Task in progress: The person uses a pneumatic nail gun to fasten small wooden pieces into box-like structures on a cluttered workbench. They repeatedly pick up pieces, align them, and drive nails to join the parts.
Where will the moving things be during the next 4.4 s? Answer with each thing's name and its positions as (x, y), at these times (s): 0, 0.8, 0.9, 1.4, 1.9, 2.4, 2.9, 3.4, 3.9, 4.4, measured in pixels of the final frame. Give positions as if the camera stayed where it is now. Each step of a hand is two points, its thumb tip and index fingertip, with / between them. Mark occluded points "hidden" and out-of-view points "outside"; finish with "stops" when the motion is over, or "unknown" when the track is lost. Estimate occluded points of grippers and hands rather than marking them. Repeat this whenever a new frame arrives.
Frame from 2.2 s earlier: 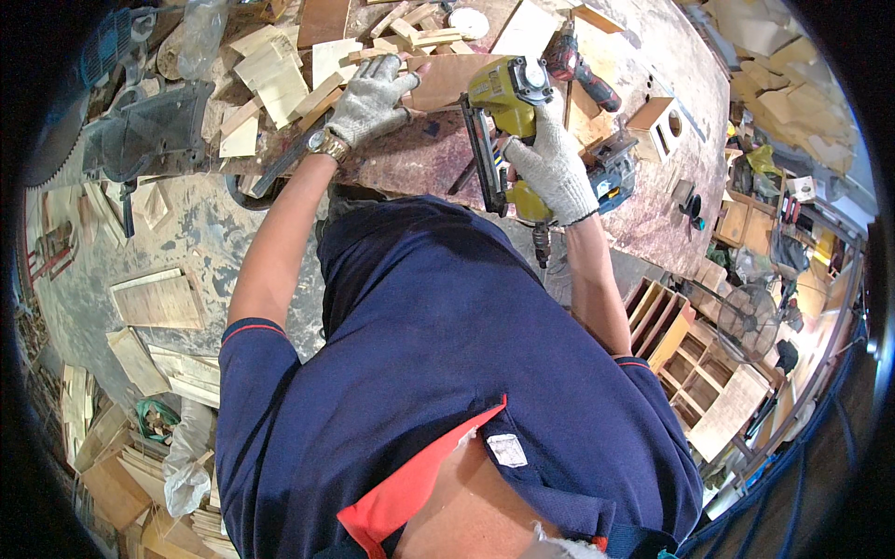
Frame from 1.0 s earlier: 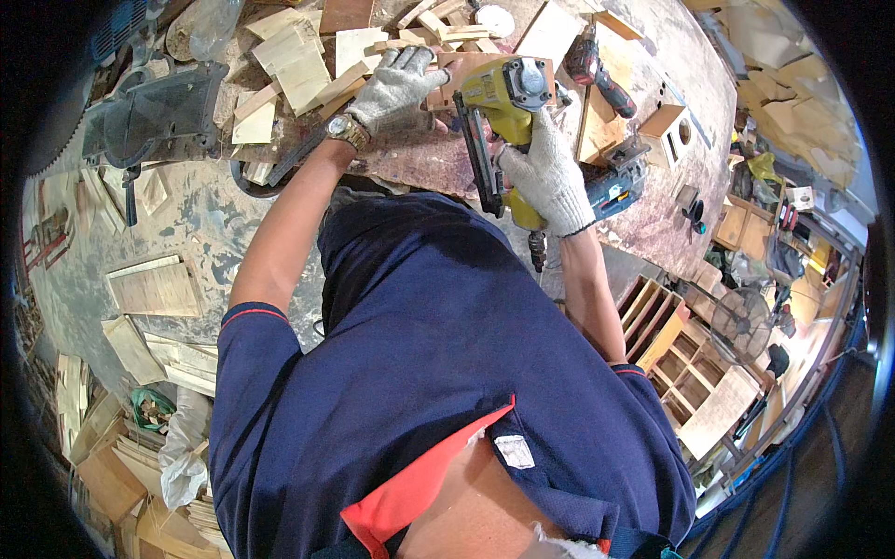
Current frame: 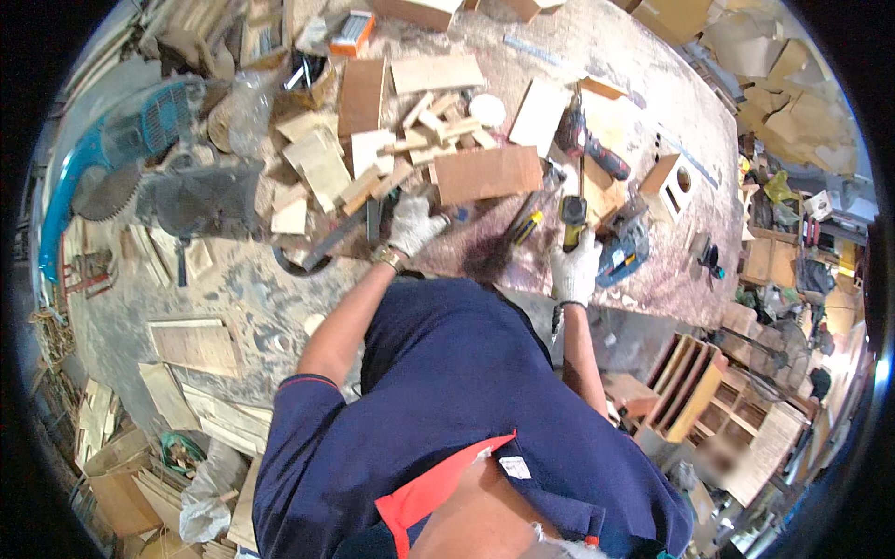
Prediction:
yellow-green pneumatic nail gun: (573, 226) (586, 205) (576, 229) stops
partly assembled wooden box: (487, 175) outside outside outside stops
pinkish plywood panel: (436, 73) (436, 73) (436, 73) (432, 77) (421, 71) (467, 145) (484, 173) (482, 163) (557, 158) (487, 142)
pale wooden panel with circle marking: (540, 116) (540, 116) (540, 116) (539, 114) (548, 138) (482, 190) (474, 185) (465, 179) (457, 174) (454, 171)
left hand: (451, 214)/(435, 188) outside outside (400, 107)/(389, 80) (407, 98)/(387, 79) (425, 167)/(428, 160) (442, 175)/(441, 174) (414, 206)/(425, 173) (425, 181)/(426, 169) (414, 175)/(405, 155)
right hand: (558, 246)/(588, 222) (548, 209)/(576, 195) (545, 193)/(570, 178) (503, 148)/(534, 124) (557, 176)/(535, 152) (459, 203)/(463, 202) (468, 203)/(461, 191) (486, 180)/(480, 176) (588, 163)/(584, 155) (526, 159)/(527, 151)

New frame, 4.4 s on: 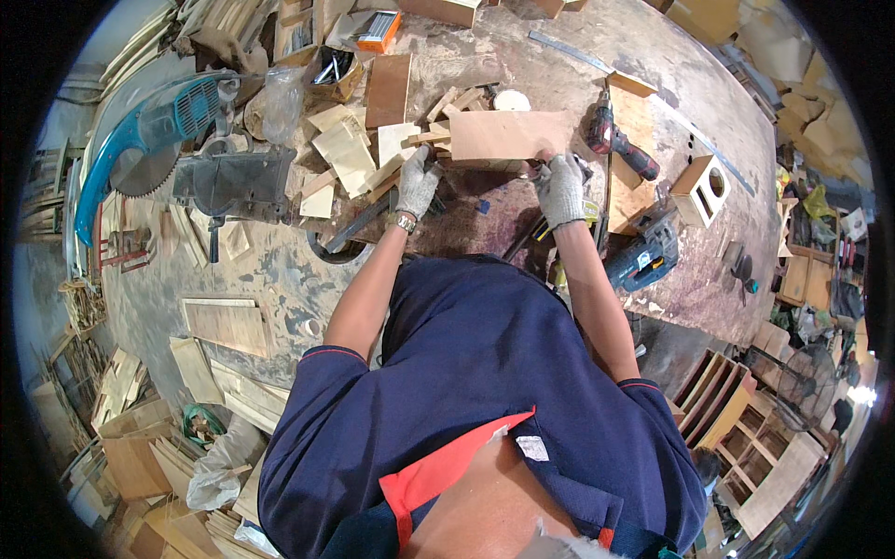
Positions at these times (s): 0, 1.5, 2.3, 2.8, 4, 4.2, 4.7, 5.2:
pinkish plywood panel: (510, 136) (487, 140) stops
left hand: (439, 166)/(432, 148) (445, 163)/(438, 140) (431, 160)/(435, 159) (438, 134)/(417, 129) (450, 131)/(435, 124) (450, 128)/(434, 120) (448, 127)/(431, 118) (452, 128)/(439, 120)
right hand: (549, 153)/(551, 145) (531, 153)/(525, 151) (530, 150)/(525, 158) (529, 151)/(523, 151) (530, 174)/(529, 166) stops

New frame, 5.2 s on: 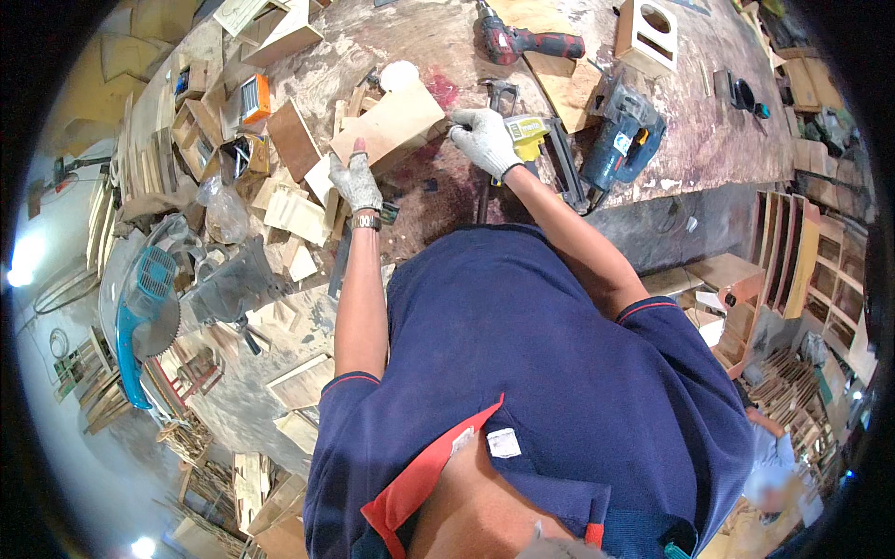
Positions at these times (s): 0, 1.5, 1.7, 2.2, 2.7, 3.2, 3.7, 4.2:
yellow-green pneumatic nail gun: (531, 140) (531, 140) (528, 146) (495, 111) (472, 109) (469, 108) (462, 108) (431, 136)
pale wooden panel with circle marking: (403, 148) (411, 147) (412, 148) (420, 142) (418, 142) (417, 143) (416, 143) (409, 148)
left hand: (357, 137)/(346, 136) (361, 140)/(346, 140) (364, 139)/(349, 140) (376, 132)/(361, 137) stops
right hand: (454, 130)/(447, 123) (502, 149)/(520, 129) (517, 183)/(538, 154) (499, 127)/(502, 95) (474, 120)/(480, 90) (473, 121)/(477, 85) (465, 120)/(469, 88) (437, 145)/(442, 120)

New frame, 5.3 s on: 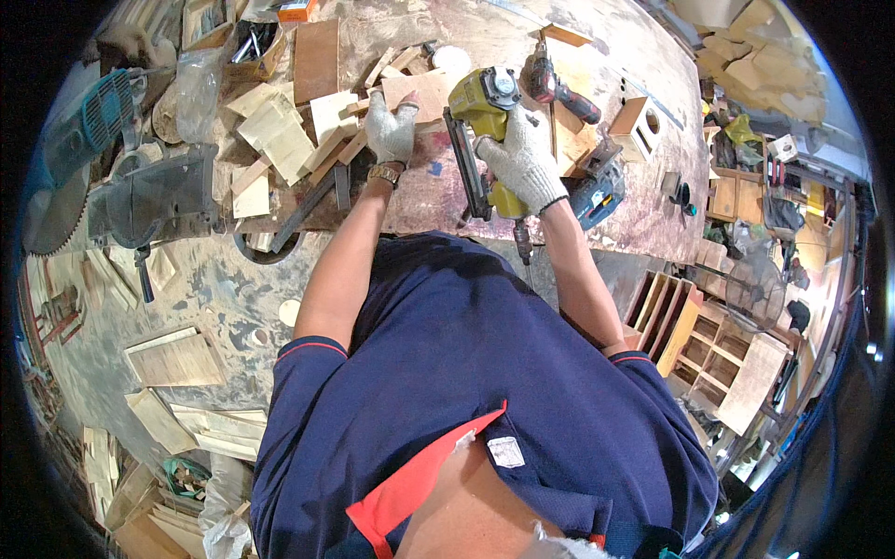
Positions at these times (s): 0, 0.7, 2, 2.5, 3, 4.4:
yellow-green pneumatic nail gun: (487, 131) (546, 158) (485, 177) (481, 179) (555, 178) (525, 190)
pinkish plywood panel: (427, 95) (435, 104) (461, 120) (461, 120) (450, 121) (434, 153)
pale wooden panel with circle marking: (429, 126) (444, 137) hidden hidden (468, 145) (427, 131)
left hand: (416, 95)/(394, 93) (400, 147)/(388, 105) (414, 160)/(428, 129) (415, 142)/(428, 127) (431, 172)/(417, 129) (330, 83)/(300, 68)
right hand: (480, 140)/(495, 120) (538, 167)/(546, 146) (489, 193)/(495, 159) (482, 197)/(490, 163) (544, 187)/(561, 163) (478, 151)/(471, 130)

